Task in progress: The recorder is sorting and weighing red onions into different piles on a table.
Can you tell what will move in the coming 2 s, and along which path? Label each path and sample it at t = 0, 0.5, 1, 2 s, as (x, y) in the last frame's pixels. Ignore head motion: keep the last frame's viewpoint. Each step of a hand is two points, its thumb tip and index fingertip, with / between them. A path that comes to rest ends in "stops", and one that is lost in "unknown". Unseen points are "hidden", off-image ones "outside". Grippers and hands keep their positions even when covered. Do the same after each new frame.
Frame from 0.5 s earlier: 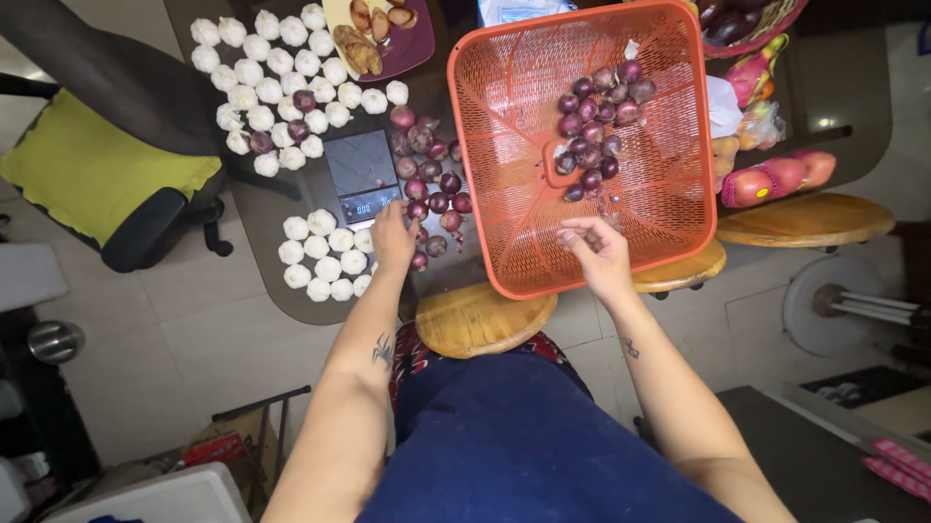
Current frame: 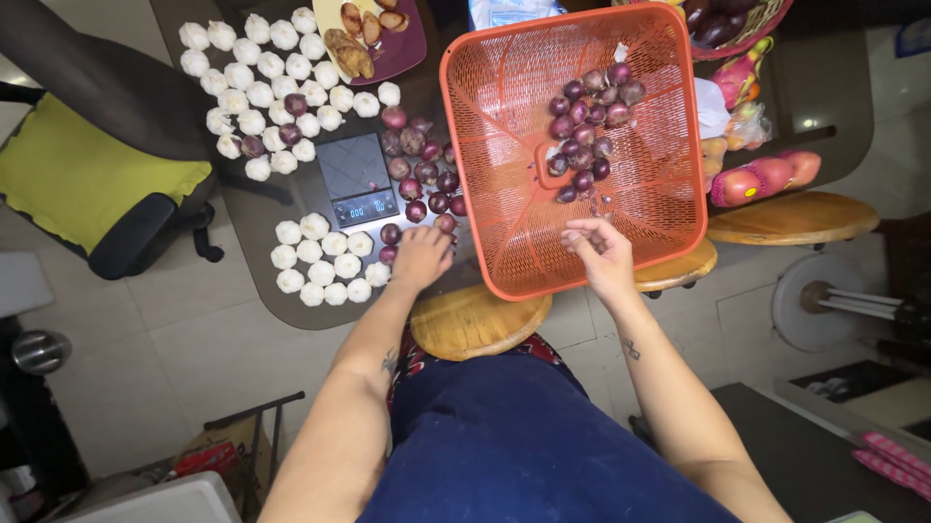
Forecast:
left hand: (448, 253)/(441, 241) (452, 239)/(452, 217) (462, 207)/(443, 164) (468, 217)/(470, 201)
right hand: (573, 235)/(570, 226) (582, 227)/(581, 217) (600, 213)/(613, 187) (549, 201)/(563, 175)

